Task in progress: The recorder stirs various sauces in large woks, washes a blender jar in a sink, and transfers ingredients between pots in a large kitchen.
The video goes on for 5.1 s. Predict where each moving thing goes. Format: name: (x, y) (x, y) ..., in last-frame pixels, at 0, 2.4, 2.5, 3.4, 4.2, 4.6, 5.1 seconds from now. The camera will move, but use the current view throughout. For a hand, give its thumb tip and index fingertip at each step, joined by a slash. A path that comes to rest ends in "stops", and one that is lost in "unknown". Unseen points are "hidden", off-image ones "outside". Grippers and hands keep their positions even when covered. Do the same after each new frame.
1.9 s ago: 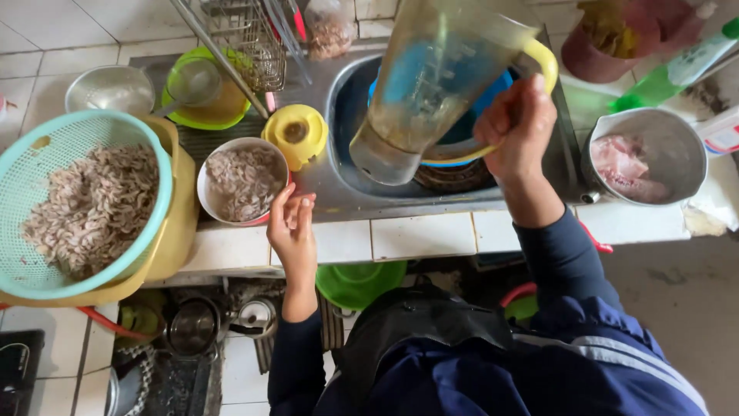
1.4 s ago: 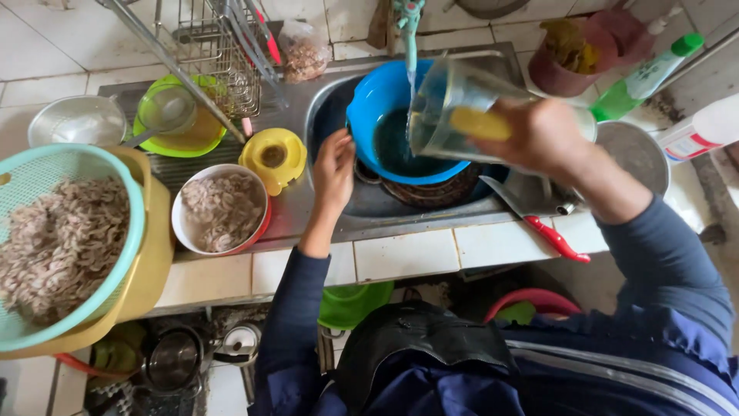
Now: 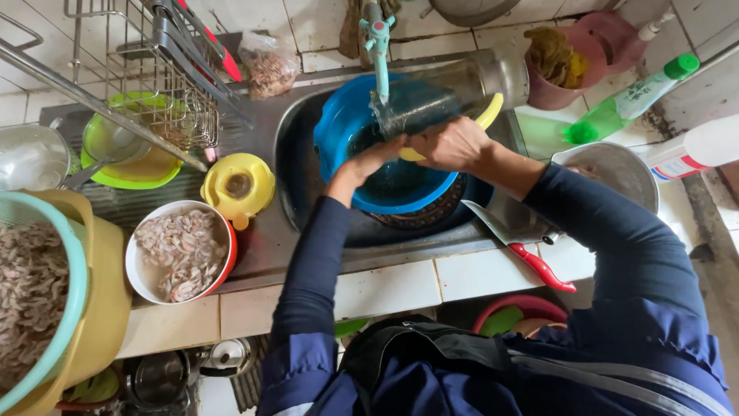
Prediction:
clear blender jar with yellow handle: (450, 97) hidden (548, 85) (518, 106) (451, 124) (462, 147) (475, 150)
yellow blender lid: (238, 186) (238, 186) (238, 186) (236, 181) (360, 112) (399, 85) (413, 110)
blue plastic basin: (387, 146) (357, 197) (353, 195) (362, 194) stops
left hand: (404, 140)/(409, 144) (324, 216)/(323, 215) (337, 223)/(340, 222) (272, 205)/(245, 148) (371, 154)/(331, 69) (400, 145)/(387, 45) (395, 175)/(410, 77)

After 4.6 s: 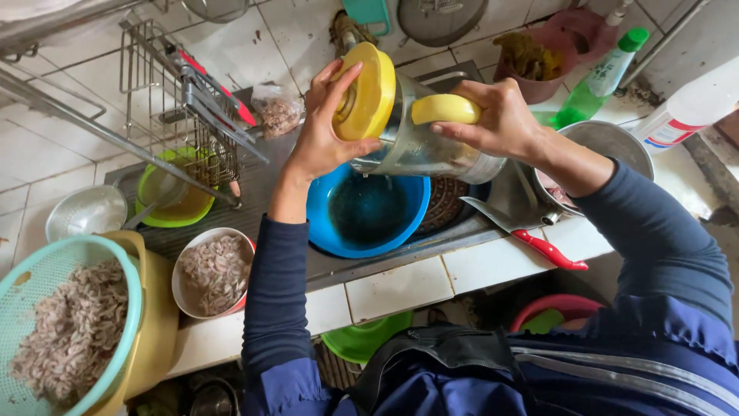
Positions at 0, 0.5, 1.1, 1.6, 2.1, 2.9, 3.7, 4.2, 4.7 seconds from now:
clear blender jar with yellow handle: (433, 139) (446, 140) (454, 146) (456, 135) (497, 114) (537, 149) outside outside (574, 33)
yellow blender lid: (363, 94) (377, 109) (383, 114) (406, 107) (444, 70) (492, 93) hidden outside outside
blue plastic basin: (367, 201) (367, 201) (367, 201) (367, 201) (358, 193) (337, 187) outside outside outside
left hand: (382, 146)/(355, 68) (381, 172)/(376, 88) (386, 177)/(378, 95) (406, 165)/(394, 87) (411, 243)/(396, 230) (273, 222)/(283, 222) unknown
right hand: (437, 132)/(447, 108) (449, 134)/(455, 115) (453, 138)/(458, 122) (453, 132)/(460, 114) (524, 95)/(537, 87) (603, 135)/(617, 104) outside outside (640, 31)/(662, 90)

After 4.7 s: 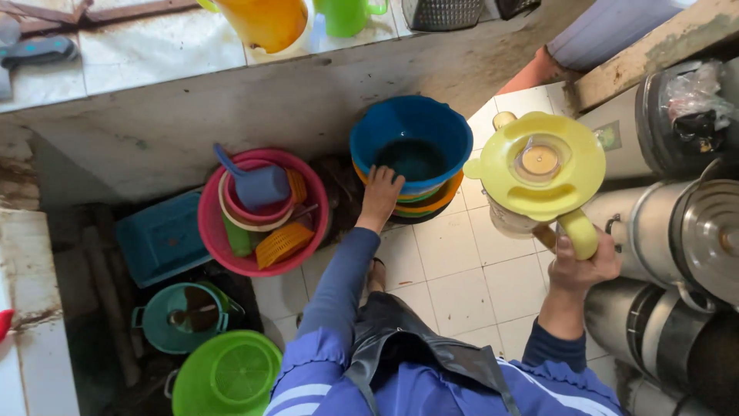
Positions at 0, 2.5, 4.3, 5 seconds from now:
clear blender jar with yellow handle: (520, 215) (487, 297) outside outside
yellow blender lid: (539, 164) (487, 251) outside outside
blue plastic basin: (411, 144) (430, 68) stops
right hand: (565, 235)/(579, 223) (476, 328)/(491, 328) outside outside

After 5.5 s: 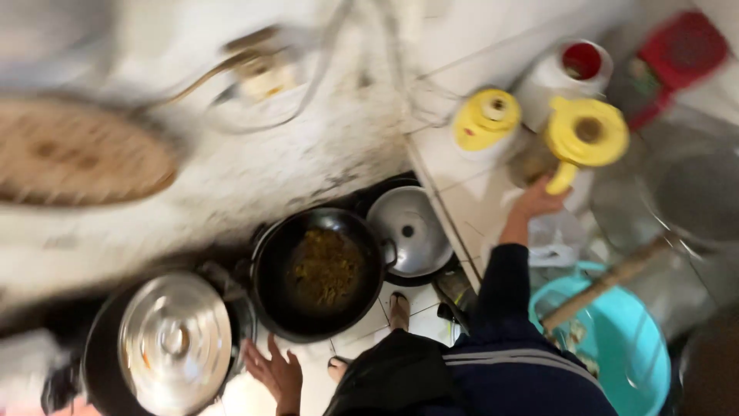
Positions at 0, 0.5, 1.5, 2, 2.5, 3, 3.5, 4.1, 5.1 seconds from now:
left hand: (287, 353)/(266, 336) (298, 367)/(276, 356) (144, 250)/(95, 239) outside outside outside outside outside outside
right hand: (550, 171)/(564, 174) (413, 208)/(421, 197) (137, 239)/(92, 223) outside outside outside outside outside outside

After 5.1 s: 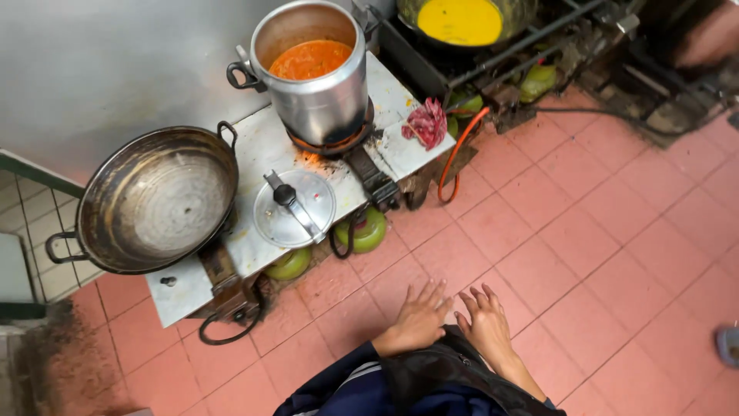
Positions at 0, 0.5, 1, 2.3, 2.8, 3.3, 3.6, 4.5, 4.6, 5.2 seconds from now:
black wok with reddish-brown paste: outside outside outside outside outside outside outside (40, 360) (97, 326) (346, 245)
metal spatula with wooden handle: outside outside outside outside outside outside outside (185, 267) (242, 241) (472, 223)
left hand: (440, 333)/(451, 296) (432, 251)/(421, 223) (390, 295)/(365, 278) outside outside outside outside outside outside (232, 235)/(241, 238)
right hand: (458, 314)/(462, 292) (461, 209)/(456, 191) (395, 260)/(380, 250) outside/(110, 403) outside outside (41, 393)/(43, 394) (211, 241)/(209, 233) (270, 220)/(267, 213) (497, 205)/(491, 203)

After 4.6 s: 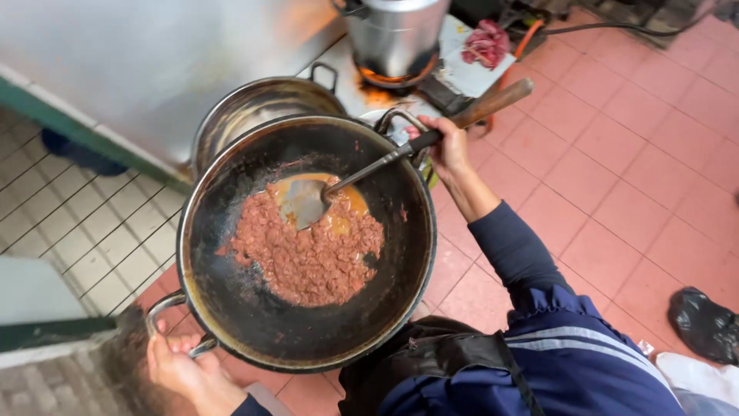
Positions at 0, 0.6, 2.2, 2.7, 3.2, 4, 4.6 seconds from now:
black wok with reddish-brown paste: (307, 243) (484, 149) (484, 115) (472, 129) (479, 112) stops
metal spatula with wooden handle: (404, 150) (584, 105) (542, 57) (562, 30) outside (571, 8) outside
left hand: (158, 336)/(162, 324) (354, 168)/(363, 170) unknown
right hand: (435, 121)/(421, 120) (619, 84)/(607, 86) (549, 45)/(542, 48) (592, 11)/(591, 12) outside (563, 25)/(562, 23) (547, 18)/(538, 17)

